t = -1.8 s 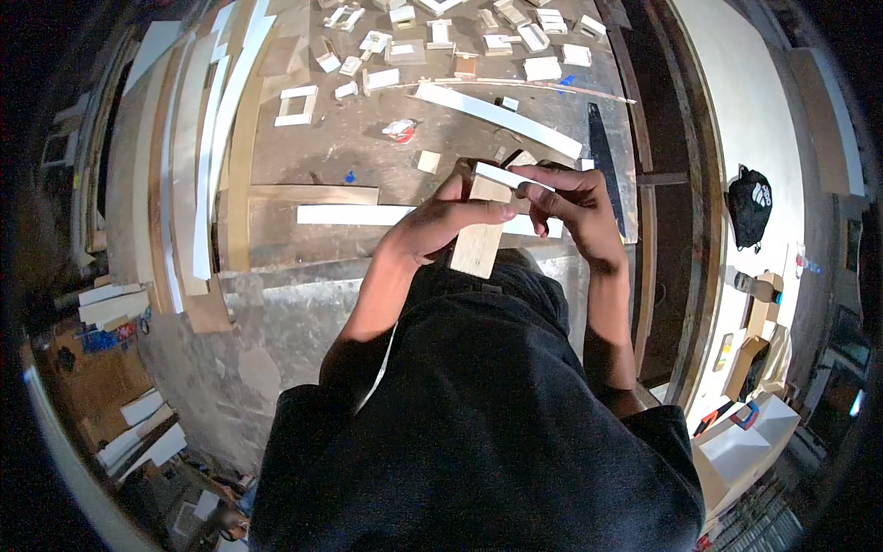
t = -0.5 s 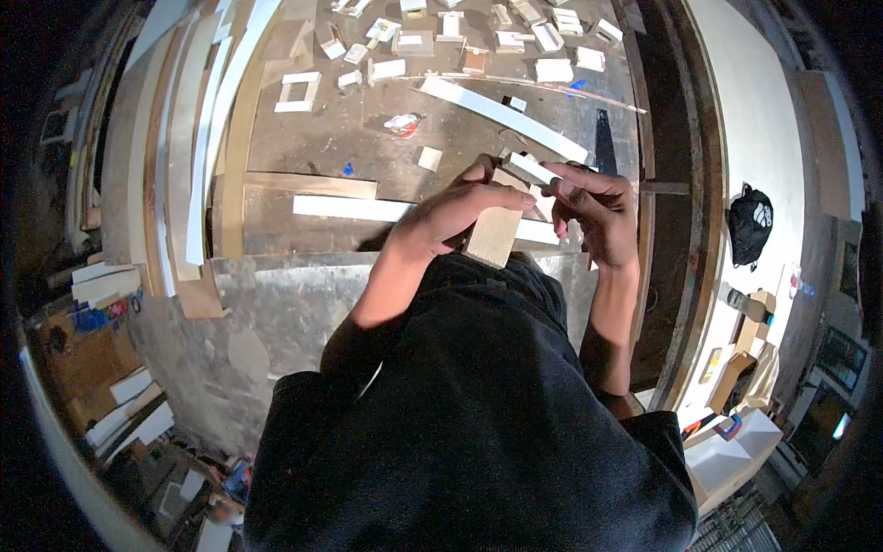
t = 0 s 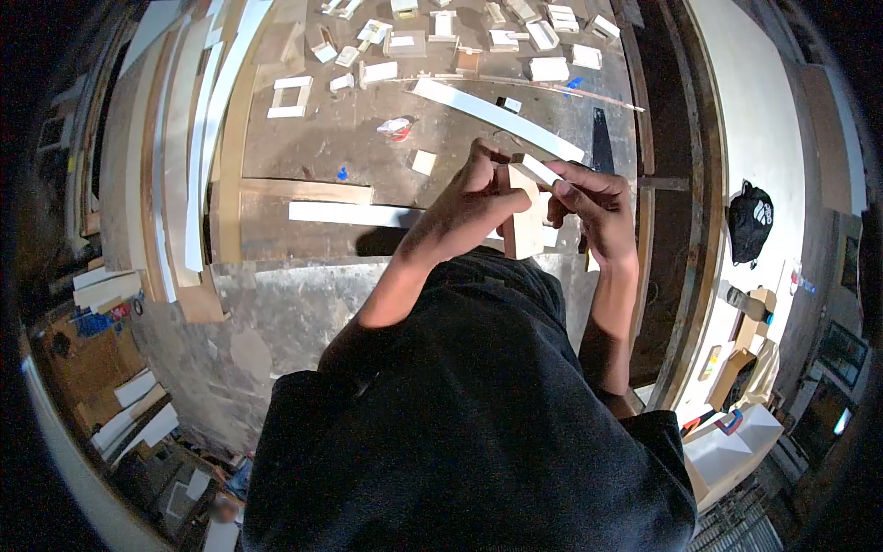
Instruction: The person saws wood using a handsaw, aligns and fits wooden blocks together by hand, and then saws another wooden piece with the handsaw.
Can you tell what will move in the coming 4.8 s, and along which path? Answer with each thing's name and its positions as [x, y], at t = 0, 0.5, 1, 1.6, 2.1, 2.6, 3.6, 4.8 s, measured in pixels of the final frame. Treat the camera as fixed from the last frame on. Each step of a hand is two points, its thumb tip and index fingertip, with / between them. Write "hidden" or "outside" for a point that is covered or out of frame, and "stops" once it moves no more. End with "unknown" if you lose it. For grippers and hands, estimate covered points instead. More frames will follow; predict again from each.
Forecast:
thick rectangular wooden block: [521, 215] [524, 190] [540, 168] [541, 183] [540, 198] [541, 215] [527, 259] [548, 258]
thin white-faced wood strip: [538, 171] [550, 166] [562, 154] [566, 172] [568, 183] [569, 190] [571, 212] [600, 208]
left hand: [524, 201]/[510, 164] [544, 192]/[537, 141] [555, 182]/[526, 113] [559, 208]/[529, 119] [556, 220]/[533, 138] [553, 215]/[540, 149] [548, 235]/[554, 204] [570, 229]/[575, 206]
right hand: [556, 187]/[544, 169] [569, 175]/[558, 157] [580, 173]/[573, 160] [580, 195]/[579, 173] [581, 206]/[582, 181] [584, 212]/[583, 192] [587, 222]/[575, 209] [618, 226]/[605, 207]

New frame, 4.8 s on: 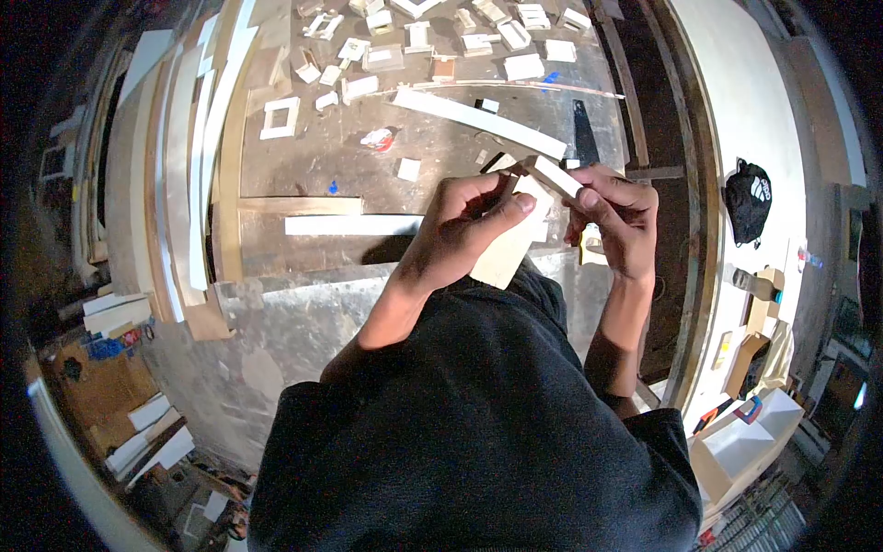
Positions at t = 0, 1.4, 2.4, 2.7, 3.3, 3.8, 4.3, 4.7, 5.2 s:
thick rectangular wooden block: [510, 237] [491, 217] [356, 225] [341, 229] [299, 211] [275, 197] [323, 160] [311, 133] [328, 156]
thin white-faced wood strip: [557, 181] [520, 165] [392, 173] [374, 179] [307, 176] [308, 177] [363, 133] [359, 130] [368, 137]
left hand: [528, 204]/[535, 184] [475, 146]/[503, 162] [351, 153]/[379, 172] [349, 173]/[368, 186] [310, 199]/[290, 160] [299, 197]/[265, 148] [323, 167]/[319, 105] [310, 142]/[300, 88] [326, 147]/[323, 99]
right hand: [577, 196]/[564, 180] [545, 174]/[531, 165] [406, 177]/[408, 180] [386, 183]/[380, 181] [341, 173]/[343, 118] [332, 148]/[333, 131] [387, 109]/[383, 115] [371, 134]/[388, 149] [368, 154]/[384, 160]

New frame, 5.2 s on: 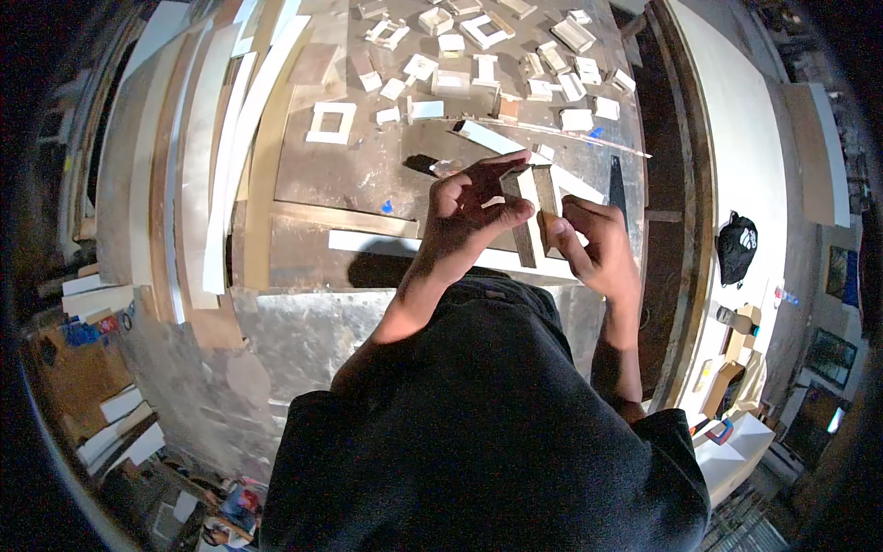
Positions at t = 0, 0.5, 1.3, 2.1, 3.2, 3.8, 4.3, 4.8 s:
thick rectangular wooden block: [523, 217] [522, 223] [505, 215] [510, 213] [495, 215] [502, 205] [557, 207] [572, 229]
thin white-faced wood strip: [546, 204] [546, 213] [533, 212] [539, 206] [511, 190] [516, 177] [568, 171] [585, 197]
left hand: [527, 210]/[518, 158] [529, 211]/[524, 165] [506, 185]/[518, 171] [541, 216]/[525, 207] [493, 174]/[499, 173] [488, 169]/[488, 165] [554, 228]/[532, 167] [575, 263]/[551, 177]
right hand: [552, 222]/[553, 226] [548, 228]/[553, 240] [519, 234]/[522, 250] [523, 237]/[524, 253] [516, 250]/[516, 203] [531, 229]/[533, 200] [564, 221]/[583, 203] [567, 228]/[591, 218]

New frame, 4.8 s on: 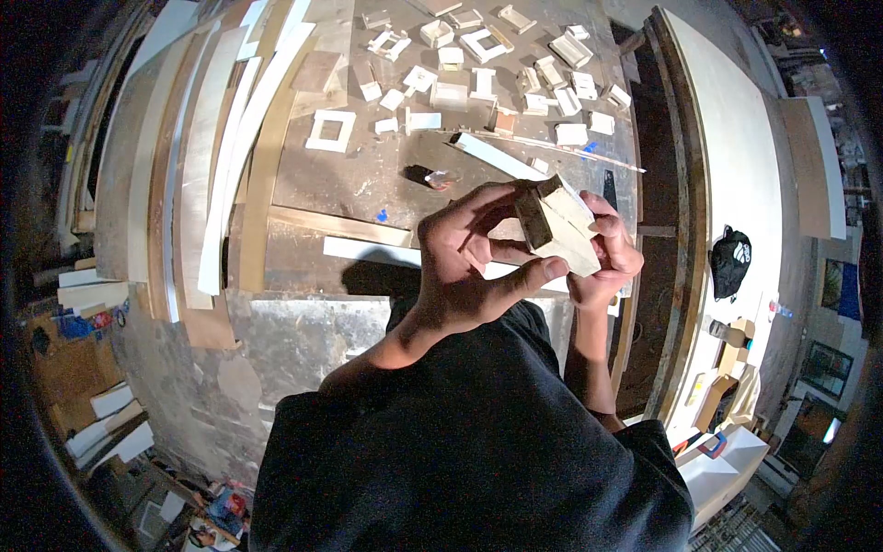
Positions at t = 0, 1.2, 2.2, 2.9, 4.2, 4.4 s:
thick rectangular wooden block: [555, 235] [552, 261] [535, 255] [587, 268] [598, 256] [595, 253]
thin white-faced wood strip: [570, 206] [551, 226] [603, 237] [617, 248] [624, 229] [623, 225]
left hand: [556, 267]/[535, 185] [529, 269]/[533, 185] [530, 235]/[547, 193] [602, 243]/[602, 226] [610, 222]/[610, 209] [602, 217]/[609, 209]
right hand: [553, 236]/[577, 227] [590, 259]/[591, 229] [601, 261]/[605, 227] [622, 273]/[621, 241] [631, 254]/[625, 224] [632, 254]/[627, 222]

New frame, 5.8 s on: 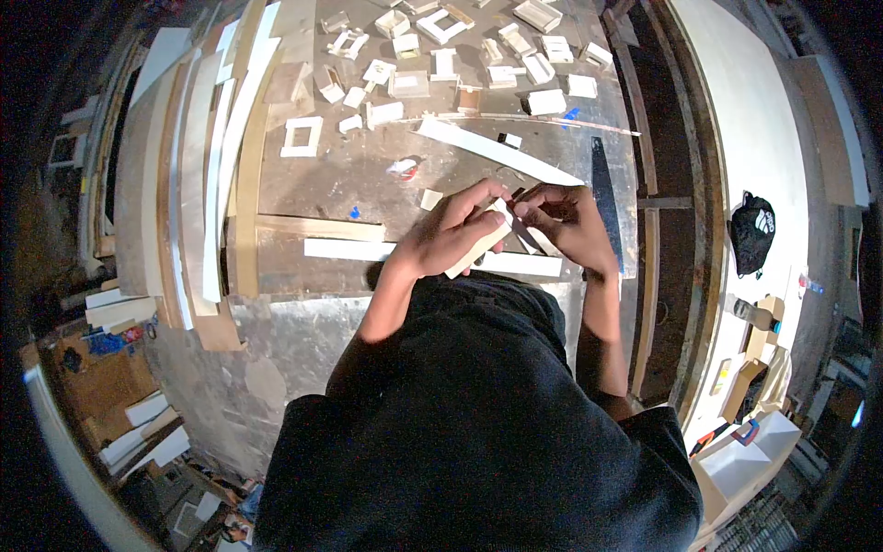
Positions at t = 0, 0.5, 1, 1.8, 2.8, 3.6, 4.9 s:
thick rectangular wooden block: [479, 241] [477, 244] [476, 250] [476, 250] [490, 246] [497, 260] [489, 265]
thin white-faced wood strip: [524, 232] [522, 236] [522, 242] [523, 235] [528, 203] [520, 216] [523, 230]
left hand: [500, 211]/[511, 208] [495, 196]/[512, 213] [503, 214]/[514, 218] [506, 220]/[512, 207] [508, 222]/[509, 191] [517, 245]/[503, 195] [510, 251]/[511, 238]
right hand: [520, 209]/[522, 212] [505, 219]/[522, 229] [520, 221]/[526, 233] [521, 225]/[519, 219] [541, 216]/[537, 197] [536, 234]/[533, 217] [529, 252]/[534, 227]

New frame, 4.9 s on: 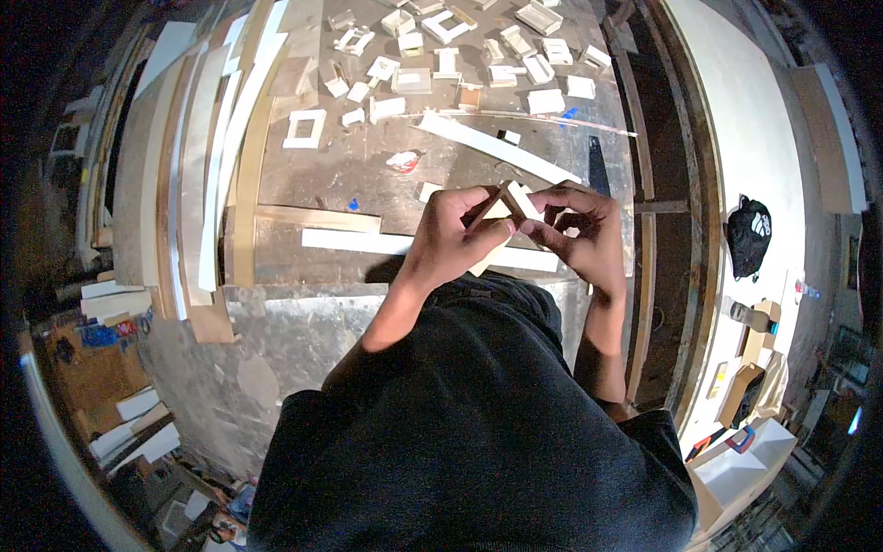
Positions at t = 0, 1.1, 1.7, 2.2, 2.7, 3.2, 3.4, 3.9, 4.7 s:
thick rectangular wooden block: [488, 232] [494, 228] [500, 226] [492, 238] [462, 232] [443, 230] [419, 216] [426, 210] [426, 210]
thin white-faced wood strip: [521, 206] [528, 213] [533, 210] [524, 197] [488, 198] [480, 210] [488, 221] [535, 225] [663, 230]
left hand: [509, 225]/[509, 215] [517, 236]/[511, 179] [530, 233]/[521, 179] [502, 194]/[506, 196] [461, 190]/[473, 203] [451, 215]/[453, 206] [431, 208]/[428, 207] [535, 223]/[526, 232] [655, 233]/[650, 229]
right hand: [527, 227]/[532, 203] [538, 230]/[539, 200] [548, 235]/[548, 201] [535, 219]/[536, 190] [501, 210]/[502, 194] [481, 216]/[484, 204] [489, 232]/[487, 229] [543, 224]/[543, 235] [592, 287]/[596, 261]

